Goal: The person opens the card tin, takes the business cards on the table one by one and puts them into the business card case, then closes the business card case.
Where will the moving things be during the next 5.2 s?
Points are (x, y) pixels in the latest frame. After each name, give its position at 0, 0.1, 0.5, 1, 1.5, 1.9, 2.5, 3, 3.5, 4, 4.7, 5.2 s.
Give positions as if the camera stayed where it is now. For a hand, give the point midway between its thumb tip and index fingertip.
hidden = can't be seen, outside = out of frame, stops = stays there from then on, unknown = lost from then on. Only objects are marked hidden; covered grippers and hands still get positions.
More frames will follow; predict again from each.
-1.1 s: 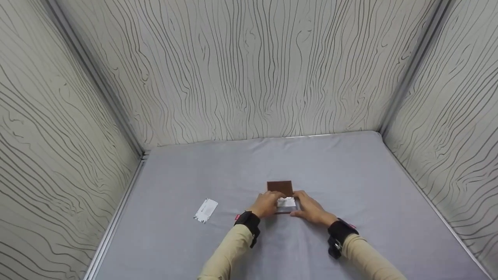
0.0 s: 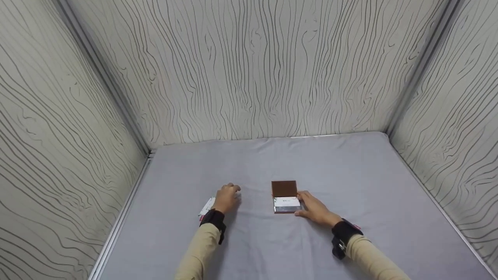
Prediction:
white business card: (208, 208) (208, 208) (211, 206) (215, 205) (215, 204) (216, 201) (225, 190) (238, 187) (254, 187) (267, 188) (284, 191) (285, 195)
left hand: (246, 201) (243, 202) (225, 203) (218, 210) (218, 209) (216, 203) (227, 193) (239, 190) (254, 190) (267, 189) (283, 194) (287, 197)

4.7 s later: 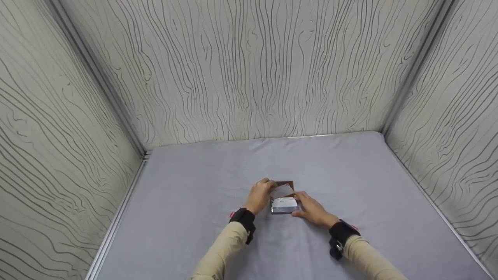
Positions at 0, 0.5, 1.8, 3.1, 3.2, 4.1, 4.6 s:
white business card: (282, 191) (283, 195) (287, 201) stops
left hand: (281, 195) (284, 197) (288, 207) (280, 212) (279, 212) (280, 216) (279, 216)
right hand: (298, 210) (299, 210) (298, 210) (298, 212) (298, 212) (295, 191) (296, 190)

